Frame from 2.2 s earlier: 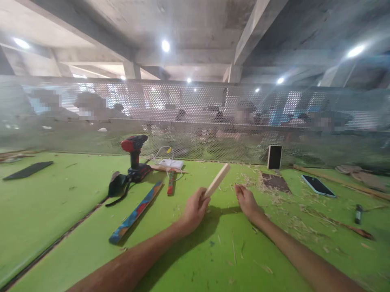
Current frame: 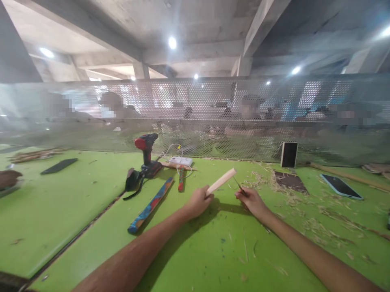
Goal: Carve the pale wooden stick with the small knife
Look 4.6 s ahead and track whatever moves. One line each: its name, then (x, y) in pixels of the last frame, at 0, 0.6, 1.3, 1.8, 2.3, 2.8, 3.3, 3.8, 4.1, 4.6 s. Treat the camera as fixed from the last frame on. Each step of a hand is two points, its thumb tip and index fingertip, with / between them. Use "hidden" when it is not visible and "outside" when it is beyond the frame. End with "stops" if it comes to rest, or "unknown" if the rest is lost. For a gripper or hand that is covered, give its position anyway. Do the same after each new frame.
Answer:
pale wooden stick: (220, 182) (220, 183) (216, 176) (218, 178) (219, 181) (215, 177) (217, 181) (227, 193) (210, 179) (220, 187)
left hand: (210, 195)/(208, 198) (210, 196)/(209, 198) (212, 190)/(208, 194) (212, 192)/(208, 195) (211, 197)/(208, 195) (208, 192)/(206, 192) (210, 196)/(207, 196) (216, 201)/(212, 202) (209, 190)/(205, 193) (215, 197)/(210, 200)
right hand: (231, 191)/(237, 200) (234, 196)/(234, 189) (234, 197)/(234, 198) (234, 196)/(234, 199) (234, 197)/(235, 201) (234, 198)/(234, 200) (233, 198)/(233, 201) (232, 197)/(233, 202) stops

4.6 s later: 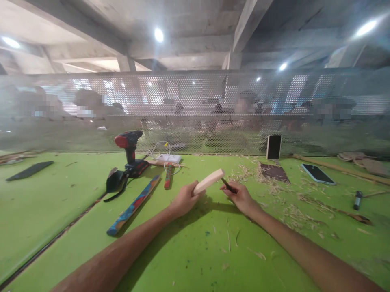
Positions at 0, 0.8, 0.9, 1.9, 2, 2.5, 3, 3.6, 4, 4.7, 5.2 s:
small knife: (227, 185) (224, 187) (224, 187) (224, 186) (222, 187) (222, 189) (221, 188) stops
right hand: (219, 188)/(220, 192) (219, 189)/(226, 200) (218, 190)/(226, 200) (217, 191)/(225, 199) (217, 191)/(225, 200) (216, 194)/(223, 201) stops

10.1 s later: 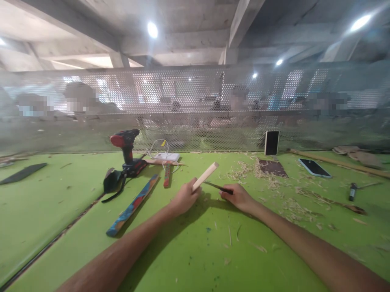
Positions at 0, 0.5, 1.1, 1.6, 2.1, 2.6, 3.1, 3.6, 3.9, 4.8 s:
left hand: (199, 189)/(196, 191) (199, 188)/(197, 191) (200, 188)/(198, 191) (202, 187)/(198, 191) (202, 188)/(200, 193) (201, 190)/(198, 193) (200, 192)/(200, 194) (200, 193)/(202, 194) (203, 192)/(204, 195) (197, 192)/(199, 191)

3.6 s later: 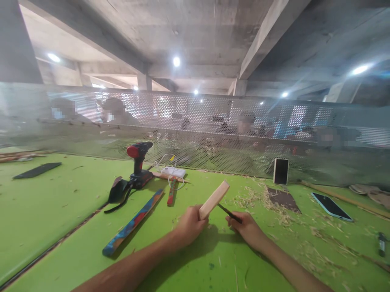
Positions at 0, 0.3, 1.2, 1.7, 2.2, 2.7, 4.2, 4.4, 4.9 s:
small knife: (230, 213) (230, 213) (228, 214) (228, 214) (228, 214) (228, 213) (218, 208) stops
left hand: (203, 218)/(205, 220) (206, 218)/(207, 222) (200, 217)/(202, 216) (198, 217)/(202, 214) (200, 217)/(202, 214) (203, 215)/(203, 214) (213, 222)/(204, 220) (211, 223)/(203, 224) (210, 223)/(201, 227)
right hand: (224, 215)/(230, 227) (223, 216)/(230, 228) (222, 216)/(230, 228) (223, 216)/(230, 229) (221, 215)/(228, 228) (222, 216)/(227, 227) (228, 211)/(221, 207) stops

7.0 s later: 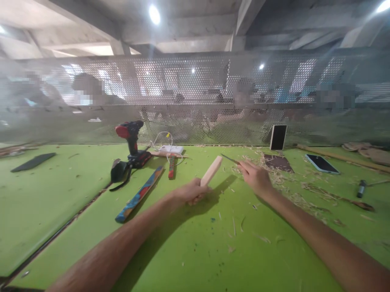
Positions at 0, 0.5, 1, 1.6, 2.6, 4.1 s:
small knife: (233, 161) (215, 179) (217, 177) (218, 177) (220, 175) (222, 176)
right hand: (241, 166)/(232, 163) (224, 180)/(219, 181) (225, 178)/(222, 179) (225, 178)/(223, 179) (229, 175)/(223, 176) (227, 176)/(226, 176)

